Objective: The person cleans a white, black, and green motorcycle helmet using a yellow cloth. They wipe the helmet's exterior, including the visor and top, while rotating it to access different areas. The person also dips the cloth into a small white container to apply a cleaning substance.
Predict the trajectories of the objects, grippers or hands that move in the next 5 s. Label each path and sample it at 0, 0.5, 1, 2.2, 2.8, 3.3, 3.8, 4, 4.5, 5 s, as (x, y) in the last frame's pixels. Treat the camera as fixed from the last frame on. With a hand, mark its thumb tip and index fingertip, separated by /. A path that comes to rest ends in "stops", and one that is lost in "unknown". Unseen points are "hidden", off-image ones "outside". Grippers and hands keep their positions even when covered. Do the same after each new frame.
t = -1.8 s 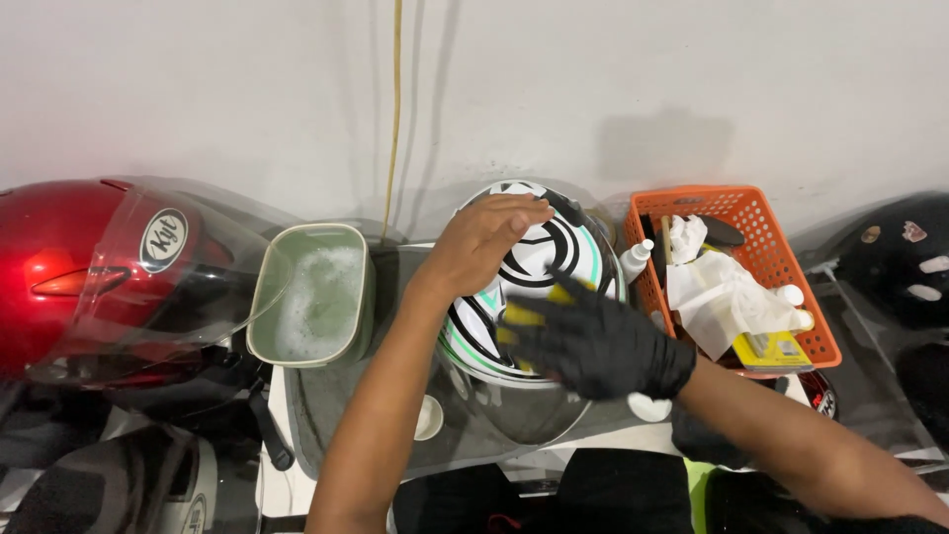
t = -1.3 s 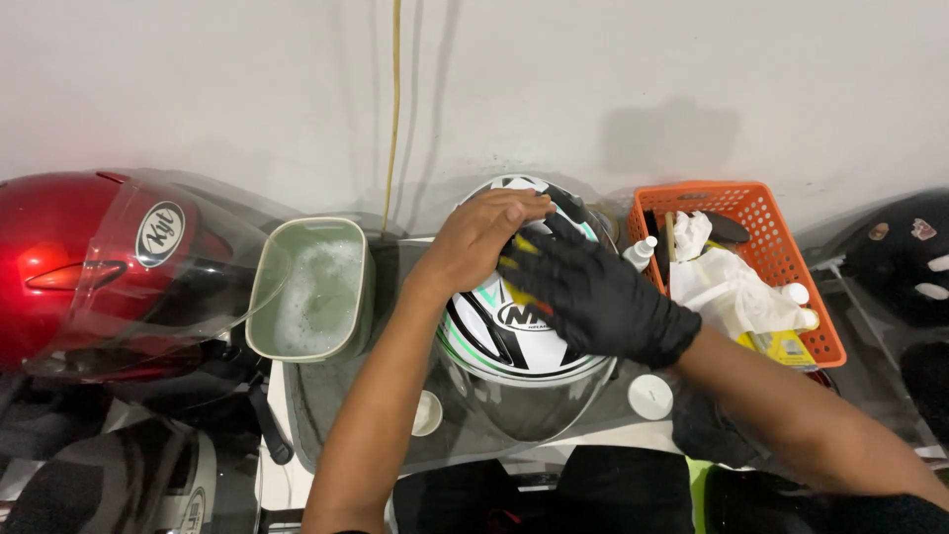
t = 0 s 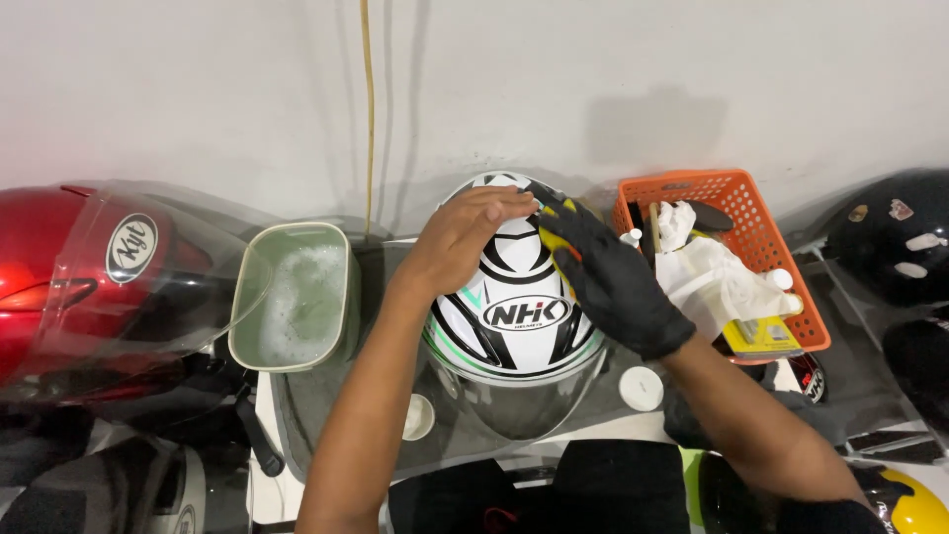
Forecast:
yellow and orange cloth: (556, 234) (527, 239) (481, 215) (508, 329) (530, 342) (507, 311) (489, 285) (522, 360) (559, 370) (551, 372)
left hand: (488, 201)/(535, 211) (484, 204)/(526, 195) (402, 196)/(456, 123) (423, 196)/(442, 119) (434, 206)/(455, 126) (439, 205)/(460, 127) (451, 207)/(468, 127) (450, 207)/(470, 128) (456, 207)/(475, 128) (465, 209)/(478, 127)
right hand: (550, 278)/(536, 230) (527, 282)/(505, 238) (481, 253)/(464, 220) (514, 351)/(491, 324) (522, 367)/(484, 353) (496, 363)/(478, 327) (490, 315)/(480, 288) (522, 391)/(515, 366) (569, 394)/(545, 373) (554, 400)/(536, 382)

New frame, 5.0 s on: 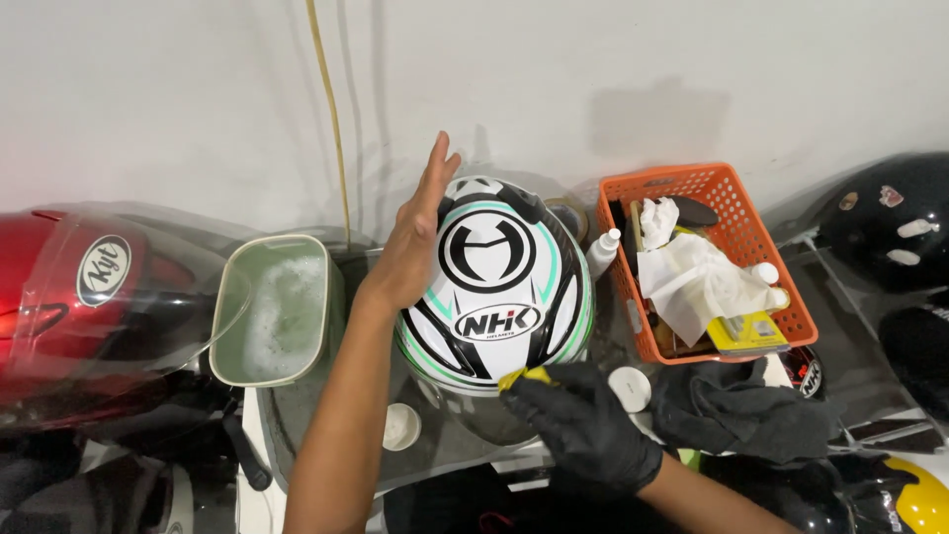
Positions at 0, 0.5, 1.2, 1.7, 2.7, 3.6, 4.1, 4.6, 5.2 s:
yellow and orange cloth: (526, 380) (600, 309) (598, 273) (589, 274) (565, 336) (549, 282) (495, 269) (527, 367) (403, 336)
left hand: (419, 222)/(438, 135) (423, 220)/(446, 132) (427, 224)/(448, 135) (432, 228)/(451, 139) (431, 233)/(452, 141) (425, 226)/(445, 138) (423, 230)/(444, 141) (401, 229)/(439, 142) (290, 200)/(395, 135)
right hand: (530, 408)/(511, 391) (600, 310)/(602, 291) (600, 273)/(600, 254) (586, 278)/(585, 254) (567, 373)/(544, 358) (548, 298)/(532, 271) (495, 328)/(465, 284) (535, 404)/(501, 388) (398, 373)/(411, 365)

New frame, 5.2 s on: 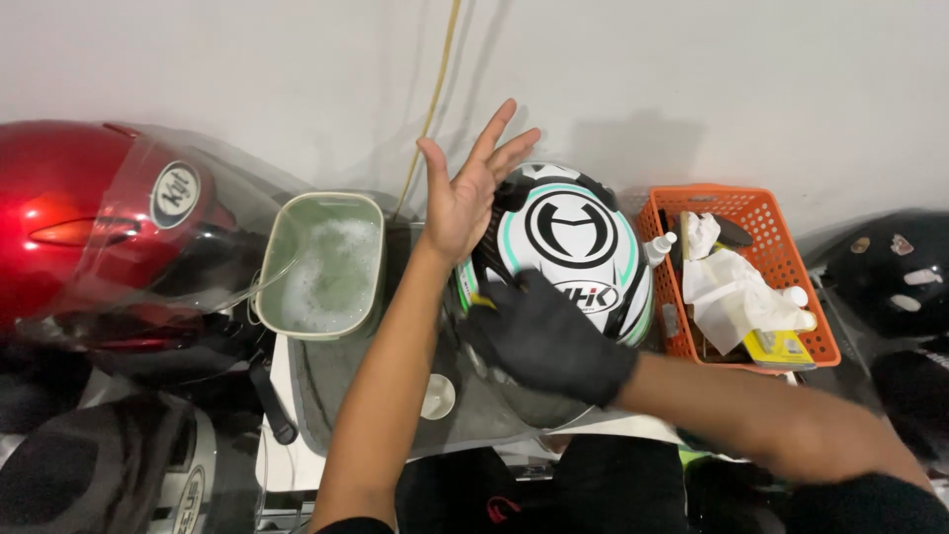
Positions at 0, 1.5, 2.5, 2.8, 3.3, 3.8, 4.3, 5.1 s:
yellow and orange cloth: (480, 301) (767, 271) (702, 370) (656, 333) (622, 364) (559, 328) (551, 303) (557, 303)
left hand: (413, 147)/(510, 104) (410, 325)/(447, 284) (557, 350)/(507, 282) (563, 355)/(494, 283) (566, 369)/(498, 292) (570, 372)/(496, 292) (576, 376)/(499, 290) (576, 380)/(501, 293)
right hand: (473, 336)/(484, 330) (771, 254)/(751, 245) (698, 371)/(708, 350) (645, 336)/(653, 307) (614, 373)/(613, 347) (560, 341)/(555, 318) (548, 323)/(539, 300) (554, 320)/(549, 305)

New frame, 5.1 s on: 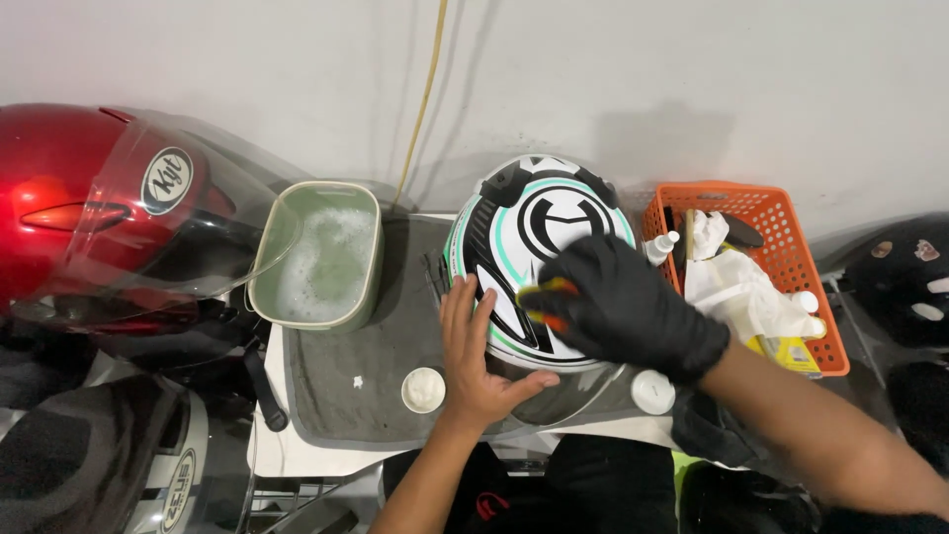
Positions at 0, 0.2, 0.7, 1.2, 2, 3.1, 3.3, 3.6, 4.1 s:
yellow and orange cloth: (546, 301) (570, 372) (607, 403) (470, 373) (467, 236) (446, 274) (472, 324) (508, 342) (471, 316)
left hand: (564, 380)/(489, 289) (561, 378)/(491, 291) (556, 432)/(551, 361) (465, 368)/(463, 335) (451, 250)/(467, 226) (436, 290)/(443, 261) (469, 345)/(474, 313) (492, 361)/(502, 331) (472, 331)/(473, 306)
right hand: (541, 319)/(537, 303) (567, 379)/(558, 362) (632, 387)/(637, 364) (601, 389)/(600, 353) (551, 291)/(559, 223) (616, 346)/(661, 292) (614, 342)/(658, 290) (615, 339)/(666, 282) (612, 376)/(639, 330)

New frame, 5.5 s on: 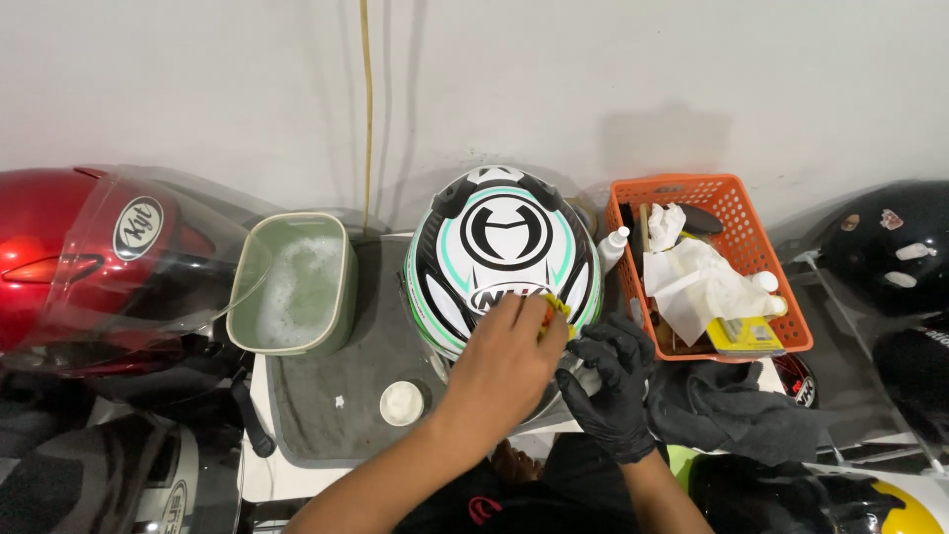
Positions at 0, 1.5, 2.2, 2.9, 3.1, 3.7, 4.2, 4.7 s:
yellow and orange cloth: (556, 314) (641, 447) (578, 449) (526, 467) (518, 469) (501, 467) (511, 475) (567, 465)
small white open jar: (402, 402) (402, 402) (436, 438) (463, 433) (463, 436) (456, 432) (456, 433) (426, 422)
left hand: (526, 340)/(554, 313) (424, 426)/(365, 384) (465, 450)/(417, 417) (497, 439)/(450, 418) (491, 436)/(451, 426) (483, 426)/(445, 428) (486, 429)/(447, 429) (461, 434)/(410, 397)
right hand: (565, 364)/(578, 346) (647, 417)/(625, 370) (579, 444)/(586, 425) (517, 456)/(518, 429) (508, 448)/(500, 427) (499, 455)/(490, 425) (494, 459)/(486, 432) (561, 440)/(562, 408)

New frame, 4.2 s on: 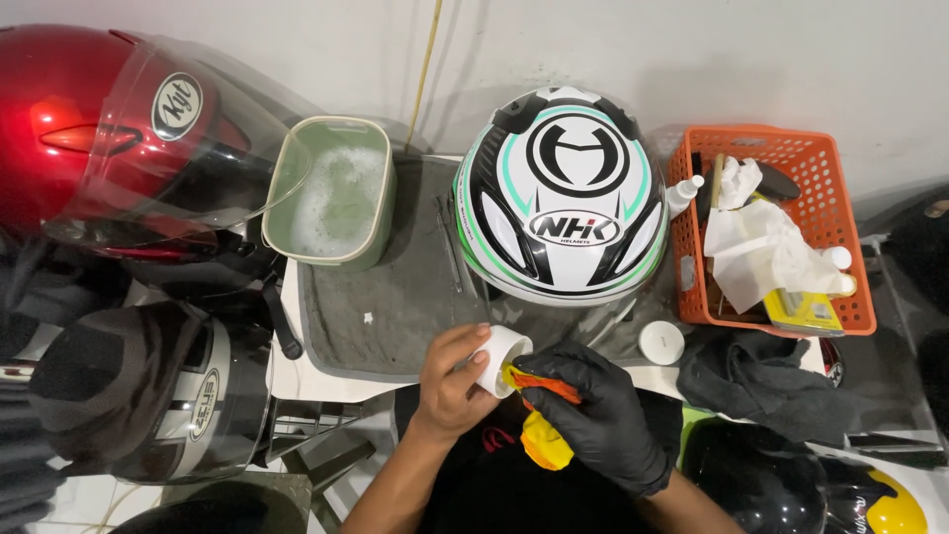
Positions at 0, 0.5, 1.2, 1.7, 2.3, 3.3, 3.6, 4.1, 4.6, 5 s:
white, black and green NHK helmet: (560, 211) (560, 211) (560, 211) (560, 211) (562, 215) (529, 219) (530, 218) (539, 217) (549, 204) (548, 202)
yellow and orange cloth: (543, 411) (596, 410) (679, 382) (680, 307) (696, 261) (634, 329) (664, 299) (669, 193) (681, 257) (627, 282)
small white open jar: (501, 360) (466, 346) (388, 307) (395, 313) stops
left hand: (518, 363)/(483, 357) (491, 365)/(445, 321) (401, 329)/(353, 286) (478, 348)/(411, 297) (485, 283)/(449, 263) (414, 217)/(437, 203) (414, 204)/(433, 191) (468, 252)/(430, 195) (433, 194)/(423, 125) (402, 216)/(394, 169)
right hand: (527, 393)/(522, 366) (594, 385)/(599, 354) (698, 358)/(704, 327) (707, 295)/(706, 258) (712, 227)/(713, 213) (655, 291)/(645, 274) (690, 268)/(685, 252) (688, 158)/(693, 149) (703, 220)/(706, 211) (626, 273)/(646, 246)

